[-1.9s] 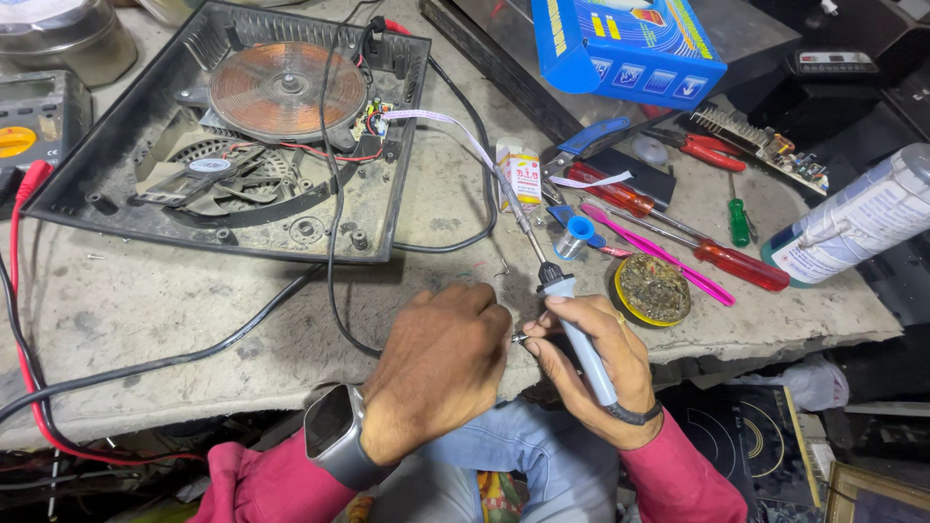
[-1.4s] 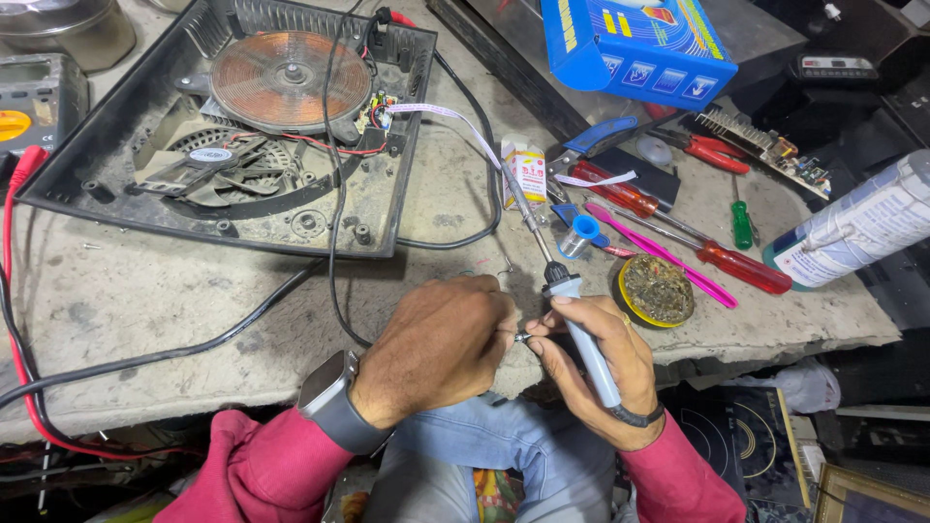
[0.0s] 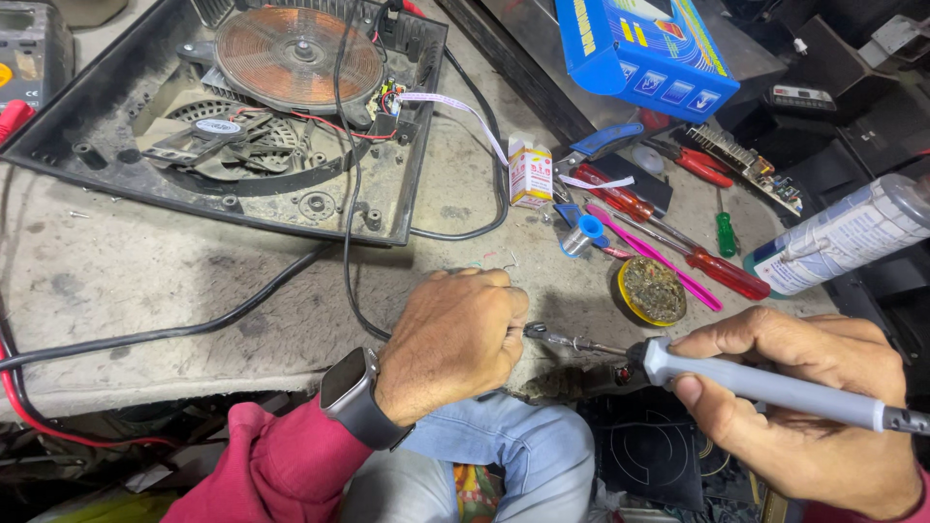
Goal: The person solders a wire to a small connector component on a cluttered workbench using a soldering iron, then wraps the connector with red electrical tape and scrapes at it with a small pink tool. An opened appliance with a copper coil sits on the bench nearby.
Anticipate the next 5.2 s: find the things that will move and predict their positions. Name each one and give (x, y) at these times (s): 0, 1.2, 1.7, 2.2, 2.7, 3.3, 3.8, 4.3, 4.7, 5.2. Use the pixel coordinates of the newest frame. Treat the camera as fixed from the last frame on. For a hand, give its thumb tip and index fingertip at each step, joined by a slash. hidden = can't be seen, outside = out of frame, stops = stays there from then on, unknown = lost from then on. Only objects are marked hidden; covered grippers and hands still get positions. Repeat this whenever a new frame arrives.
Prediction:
soldering iron with grey handle: (712, 373) (718, 364) (866, 447) outside (840, 408) (832, 391) stops
black cable with small connector: (533, 331) (539, 329) (556, 316) (586, 308) (602, 331) (663, 319) (676, 330) (688, 325) (690, 339) (664, 327)
left hand: (513, 335)/(505, 330) (518, 336)/(510, 332) (534, 325)/(520, 319) (561, 320)/(550, 311) (575, 341)/(563, 334) (607, 272)/(604, 260) (632, 334)/(627, 312) (644, 350)/(636, 329) (662, 358)/(647, 336) (637, 348)/(631, 333)
right hand: (688, 381)/(686, 354) (710, 388)/(700, 354) (879, 455)/(874, 433) outside (851, 416)/(846, 412) (696, 368)/(709, 361) (658, 341)/(664, 314) (667, 362)/(669, 309) (655, 352)/(650, 334) (642, 334)/(637, 328)

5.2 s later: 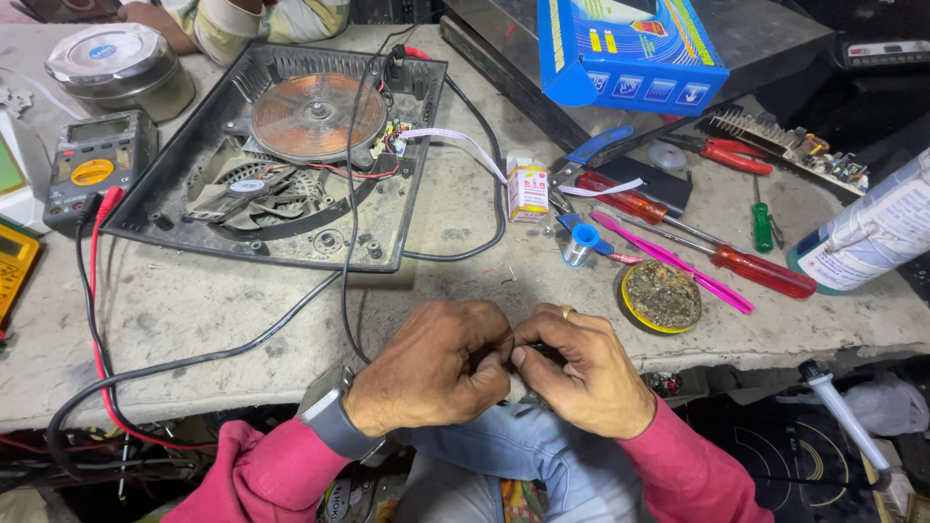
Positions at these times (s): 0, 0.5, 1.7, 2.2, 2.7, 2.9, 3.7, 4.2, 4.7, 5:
black cable with small connector: (523, 349) (528, 335) (532, 370) (517, 372) (510, 380) (507, 375) (515, 348) (513, 349) (507, 340) (501, 338)
left hand: (492, 371)/(493, 356) (398, 363)/(394, 321) (496, 394)/(498, 359) (480, 393)/(477, 353) (482, 397)/(487, 361) (477, 395)/(484, 360) (465, 382)/(464, 315) (454, 377)/(457, 364) (454, 365)/(452, 351) (463, 367)/(457, 324)
right hand: (519, 355)/(516, 350) (528, 339)/(524, 331) (525, 391)/(522, 360) (518, 388)/(515, 364) (514, 393)/(520, 368) (511, 388)/(516, 359) (542, 351)/(531, 329) (534, 357)/(524, 334) (529, 351)/(518, 325) (523, 351)/(513, 325)

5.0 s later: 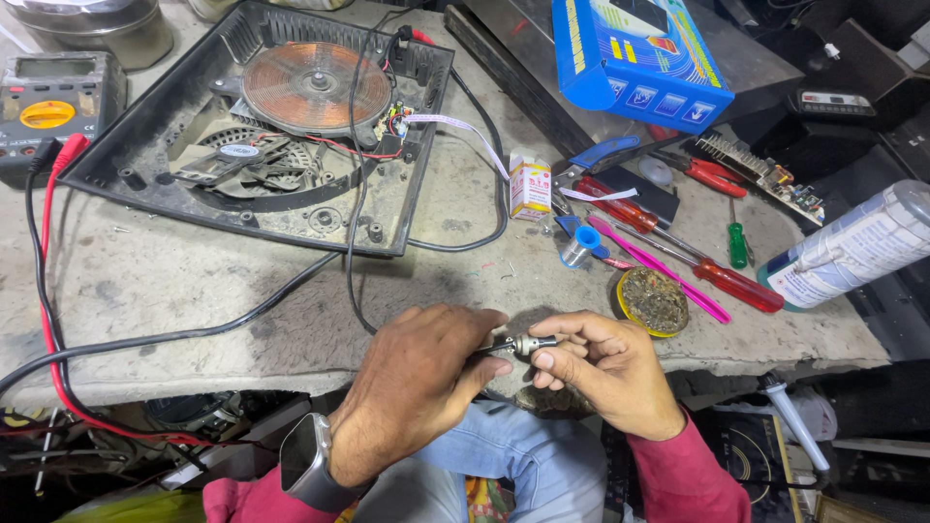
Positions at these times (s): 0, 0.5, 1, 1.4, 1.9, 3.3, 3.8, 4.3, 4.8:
black cable with small connector: (536, 343) (537, 343) (543, 353) (536, 341) (533, 348) (523, 361) (515, 366) (509, 368) (505, 380)
left hand: (503, 370)/(499, 327) (510, 372)/(509, 340) (517, 377)/(512, 350) (505, 360)/(511, 330) (500, 364)/(506, 338) (492, 378)/(501, 358) (489, 384)/(498, 359) (470, 386)/(488, 362) (463, 395)/(482, 374)
right hand: (546, 357)/(535, 330) (549, 356)/(556, 321) (536, 368)/(532, 342) (557, 357)/(547, 320) (551, 357)/(542, 336) (543, 363)/(534, 345) (535, 381)/(530, 362) (530, 382)/(525, 368) (527, 394)/(524, 383)

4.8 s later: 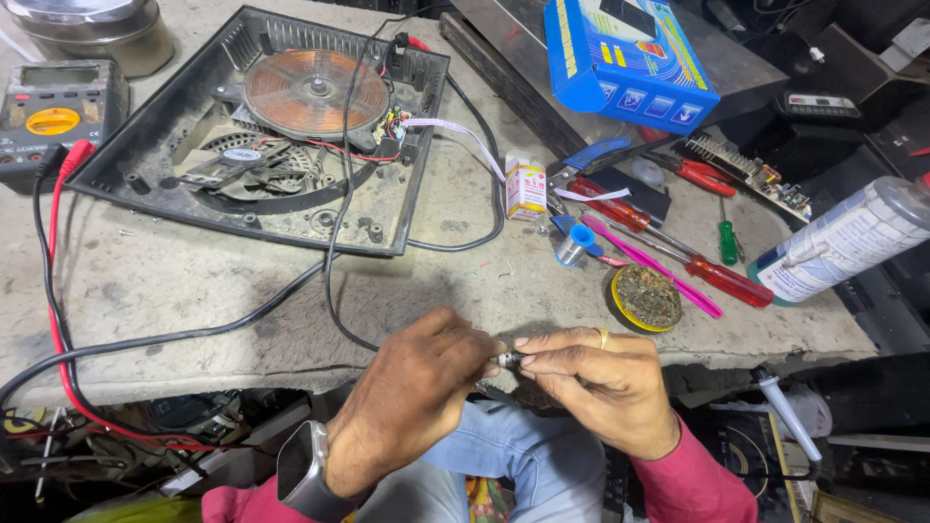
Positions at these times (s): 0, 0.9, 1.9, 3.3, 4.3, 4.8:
black cable with small connector: (513, 359) (555, 334) (542, 346) (519, 354) (459, 341) (475, 337)
left hand: (474, 373)/(492, 353) (502, 369)/(508, 319) (435, 375)/(445, 346) (503, 367)/(507, 342) (489, 355)/(495, 345) (531, 423)/(527, 409)
right hand: (534, 373)/(531, 362) (580, 344)/(579, 321) (517, 358)/(512, 345) (532, 353)/(565, 340) (527, 389)/(585, 367) (513, 483)/(527, 479)

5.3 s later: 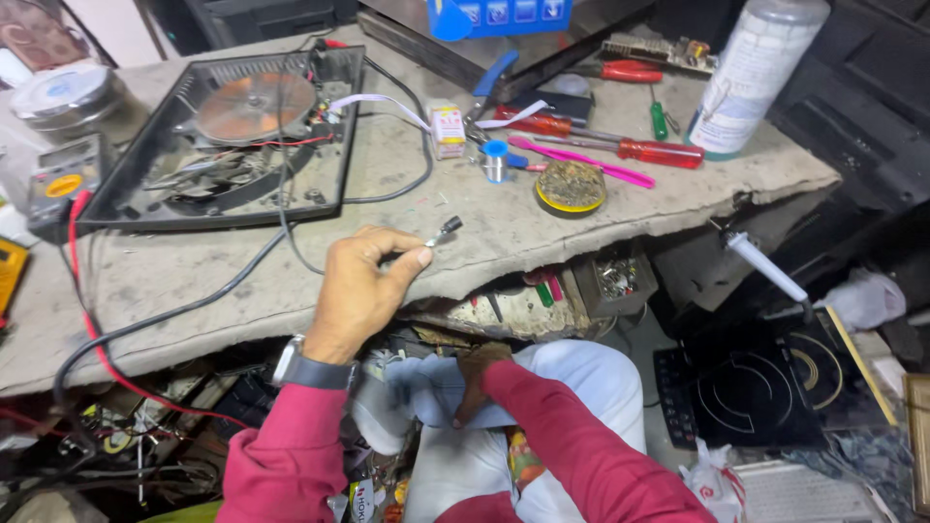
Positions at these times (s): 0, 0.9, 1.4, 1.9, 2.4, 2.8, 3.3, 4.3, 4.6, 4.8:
black cable with small connector: (448, 227) (442, 210) (460, 205) (455, 185) (453, 172) (453, 172) (453, 172) (477, 144) (474, 150) (469, 148)
roll of red electrical tape: hidden hidden hidden (524, 213) (491, 210) (458, 190) (510, 166) (442, 111) (437, 119) (430, 113)
left hand: (427, 256)/(422, 245) (387, 175)/(384, 173) (375, 146)/(374, 136) (380, 133)/(365, 98) (419, 172)/(406, 140) (418, 198)/(410, 182) (439, 102)/(431, 83) (414, 87)/(420, 92) (408, 85)/(417, 106) (402, 69)/(405, 86)
right hand: (460, 430)/(473, 373) (546, 258)/(560, 252) (539, 248)/(538, 229) (507, 222)/(520, 210) (484, 248)/(496, 216) (458, 247)/(469, 204) (501, 194)/(513, 188) (457, 128)/(449, 148) (451, 137)/(447, 154) (447, 140)/(439, 143)

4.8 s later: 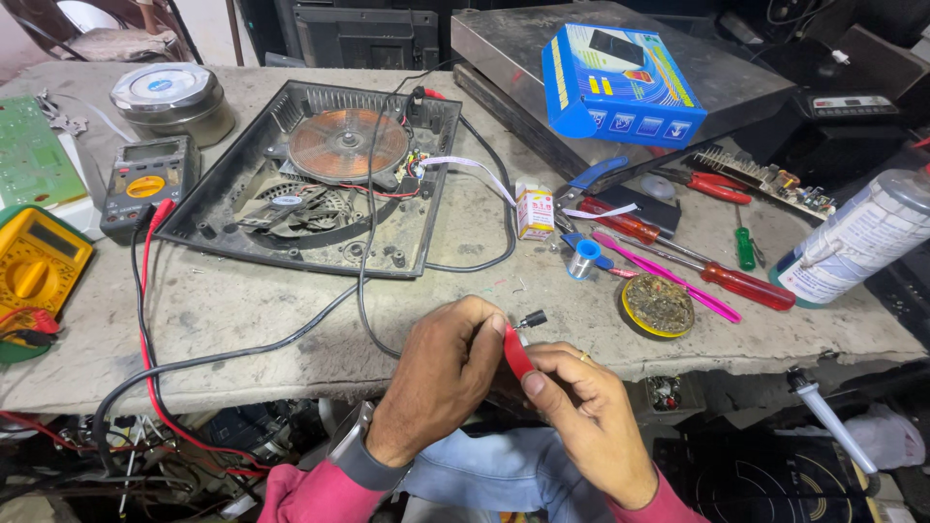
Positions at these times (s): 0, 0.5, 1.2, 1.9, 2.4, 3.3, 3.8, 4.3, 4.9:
black cable with small connector: (532, 320) (533, 324) (538, 345) (532, 338) (514, 332) (513, 355) (508, 339) (518, 346) (508, 355)
roll of red electrical tape: (519, 353) (516, 347) (498, 320) (515, 366) (501, 351) (480, 323) (500, 362) (505, 379) (495, 354)
left hand: (502, 317)/(500, 325) (493, 335)/(497, 326) (485, 360)/(489, 350) (481, 351)/(487, 309) (481, 349)/(480, 346) (468, 371)/(466, 362) (467, 355)/(460, 354) (487, 361)/(491, 361) (498, 367)/(486, 368)
right hand: (529, 379)/(517, 369) (530, 378)/(517, 357) (508, 355)/(499, 336) (513, 399)/(531, 396) (504, 373)/(498, 364) (576, 352)/(493, 308) (513, 388)/(499, 357) (509, 399)/(514, 403) (508, 374)/(498, 360)

